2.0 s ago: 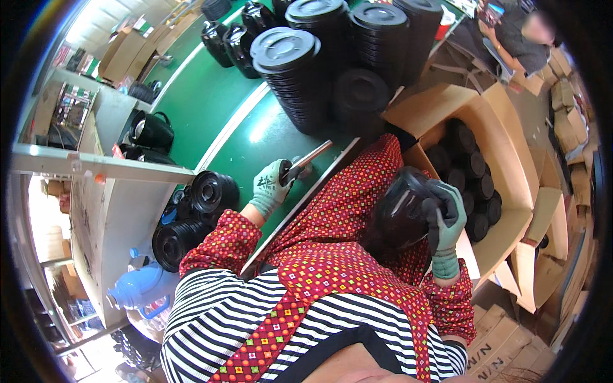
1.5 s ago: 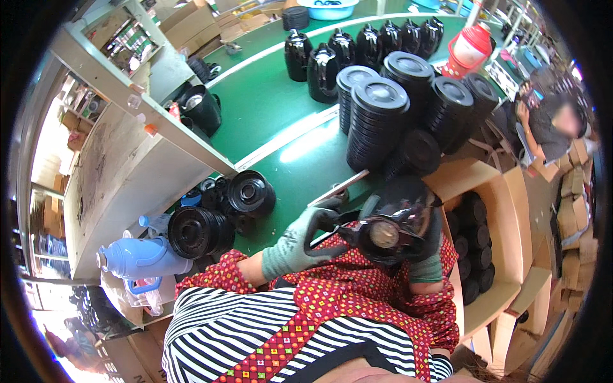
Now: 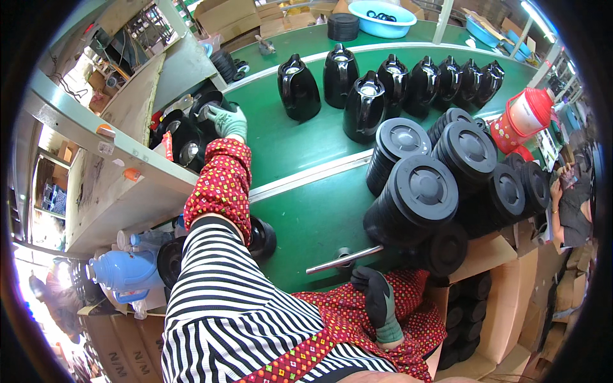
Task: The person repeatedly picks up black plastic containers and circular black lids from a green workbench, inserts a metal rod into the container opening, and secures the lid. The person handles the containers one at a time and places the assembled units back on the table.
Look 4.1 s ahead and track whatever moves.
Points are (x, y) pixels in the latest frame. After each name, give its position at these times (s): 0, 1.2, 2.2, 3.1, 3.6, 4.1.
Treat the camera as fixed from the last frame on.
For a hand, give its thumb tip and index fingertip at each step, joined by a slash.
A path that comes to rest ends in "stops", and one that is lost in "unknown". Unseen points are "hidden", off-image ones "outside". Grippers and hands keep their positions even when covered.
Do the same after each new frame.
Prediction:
glossy black jug: (210, 113) (406, 342) (331, 299) (360, 324) (383, 333) (398, 349)
round black lid: (446, 249) (446, 249) (438, 224) (401, 359) (424, 370) (430, 361)
left hand: (236, 103)/(208, 102) (333, 293)/(346, 269) (343, 308)/(359, 287) (350, 294)/(372, 295) (359, 306)/(375, 279) (362, 308)/(364, 255)
right hand: (373, 278)/(358, 270) (429, 372)/(448, 328) (412, 229)/(446, 200) (371, 372)/(426, 332) (407, 382)/(444, 342) (453, 347)/(452, 313)

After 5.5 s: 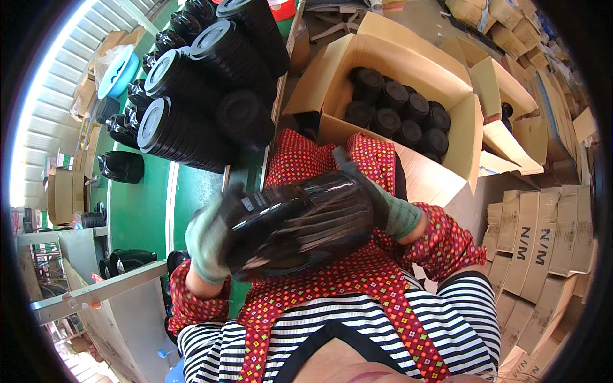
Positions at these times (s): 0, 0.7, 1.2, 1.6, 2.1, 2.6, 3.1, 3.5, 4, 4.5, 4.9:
glossy black jug: (297, 225) (286, 215) (290, 197) (320, 177) (342, 181) (349, 185) (332, 204) (334, 165) stops
metal T-handle wrench: (227, 180) (227, 180) (227, 180) (227, 180) (227, 180) (227, 180) (238, 188) (320, 147) (339, 158) (330, 169) (327, 181)
round black lid: (365, 198) (334, 209) (356, 184) (360, 168) (362, 157) (364, 150) (326, 175) (336, 153) stops
left hand: (261, 222)/(233, 175) (266, 205)/(274, 180) (251, 183)/(266, 166) (273, 189)/(259, 160) (340, 227)/(329, 184) (246, 222)/(222, 190) (232, 223)/(219, 196) (309, 180)/(305, 125) (327, 184)/(333, 185) (326, 176)/(335, 139) (313, 167)/(306, 131)
right hand: (335, 164)/(315, 170) (357, 264)/(328, 193) (346, 207)/(337, 154) (358, 161)/(346, 142) (355, 167)/(345, 147) (352, 143)/(352, 138) (350, 173)/(337, 160) (325, 134)/(309, 116) (324, 154)/(316, 144) (326, 164)/(318, 158) (326, 169)/(325, 151)

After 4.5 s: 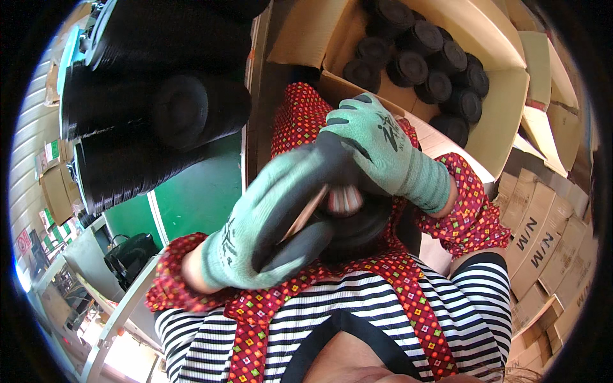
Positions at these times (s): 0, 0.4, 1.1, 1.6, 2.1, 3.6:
glossy black jug: (352, 235) (352, 235) (352, 235) hidden hidden (128, 193)
metal T-handle wrench: (333, 193) (329, 189) (356, 162) (334, 174) (330, 165) (205, 199)
left hand: (322, 238)/(343, 178) (311, 168)/(303, 108) (340, 200)/(353, 173) (423, 222)/(430, 173) (382, 264)/(407, 239) (145, 207)/(148, 196)
right hand: (331, 155)/(322, 140) (329, 171)/(331, 142) (310, 118)/(275, 101) (296, 164)/(266, 142) (316, 155)/(297, 129) (258, 161)/(250, 165)

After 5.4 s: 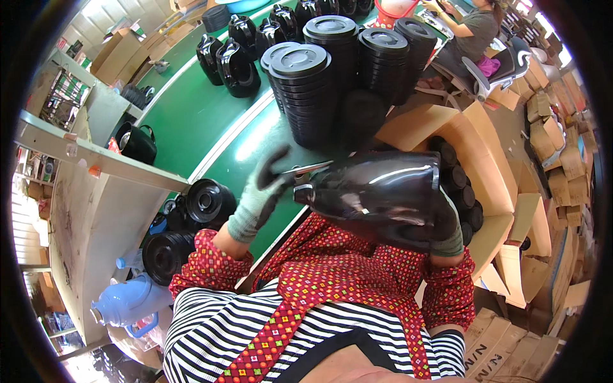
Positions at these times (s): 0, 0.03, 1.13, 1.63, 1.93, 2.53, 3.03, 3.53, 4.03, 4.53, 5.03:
glossy black jug: (374, 199) (377, 203) (317, 198) (352, 205) (366, 204) (382, 227) (380, 210) (376, 215) (376, 201) (362, 216) (419, 220)
round black lid: (364, 112) (364, 112) (367, 160) (419, 212) (422, 216) (438, 242) (434, 225) (416, 229) (426, 220) (430, 231) (443, 202)
left hand: (295, 178)/(281, 145) (302, 189)/(295, 152) (323, 189)/(345, 184) (331, 196)/(344, 186) (339, 186)/(341, 163) (355, 201)/(359, 174) (351, 190)/(363, 163) (352, 193)/(365, 175) (341, 181)/(345, 153) (348, 220)/(362, 198) (317, 210)/(327, 171)
right hand: (424, 188)/(402, 180) (427, 190)/(406, 181) (362, 188)/(380, 129) (404, 241)/(419, 184) (428, 203)/(410, 190) (448, 197)/(410, 192) (433, 212)/(424, 182) (427, 201)/(404, 192) (432, 205)/(419, 179) (390, 267)/(424, 201) (441, 201)/(431, 178)

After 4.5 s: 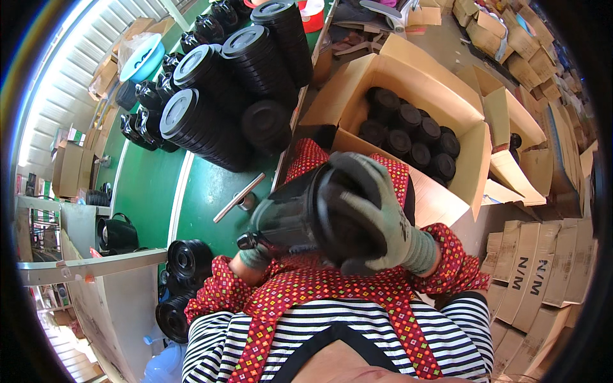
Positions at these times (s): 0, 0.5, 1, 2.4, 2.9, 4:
glossy black jug: (295, 218) (360, 192) (347, 218) (355, 200) stops
metal T-handle wrench: (240, 198) (240, 198) (256, 187) (353, 168) (352, 178) (352, 170)
round black lid: (343, 213) (380, 158) (347, 186) (373, 164) stops
left hand: (304, 221)/(311, 192) (278, 223)/(266, 185) (238, 218)/(235, 192) (360, 185)/(363, 167) (323, 183)/(338, 159) (419, 212)/(414, 186)
right hand: (342, 258)/(336, 177) (381, 158)/(365, 138) (347, 177)/(335, 158) (358, 203)/(349, 173) (372, 207)/(361, 157) (329, 171)/(309, 152)

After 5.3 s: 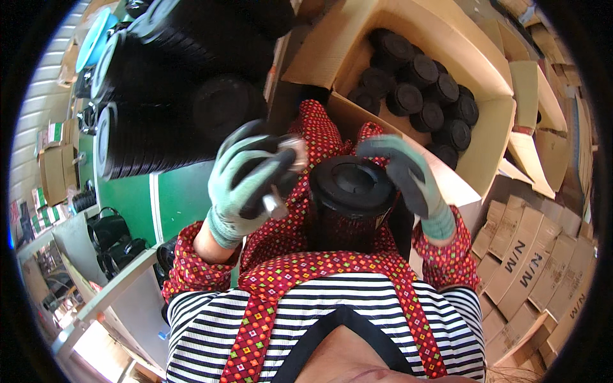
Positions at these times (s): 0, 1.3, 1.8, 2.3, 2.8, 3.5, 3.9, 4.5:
glossy black jug: (350, 209) (138, 189) (123, 140) stops
glossy black jug: (108, 230) (108, 230) (108, 230) (103, 217) (96, 244) (261, 239) (261, 228) (244, 202)
metal T-handle wrench: (284, 172) (208, 189) stops
round black lid: (225, 108) (225, 108) (225, 108) (225, 108) (225, 108) (225, 108) (225, 108) (247, 102)
left hand: (288, 186)/(290, 156) (140, 203)/(147, 201) (115, 160)/(111, 176) (112, 204)/(106, 217) (120, 225)/(111, 228) (211, 224)/(207, 196) (261, 201)/(272, 181) (234, 201)/(245, 180)
right hand: (380, 175)/(365, 149) (265, 163)/(261, 155) (277, 176)/(270, 168) (263, 185)/(255, 176) (212, 216)/(197, 180) (324, 229)/(299, 181) (243, 212)/(231, 179) (243, 134)/(235, 75)

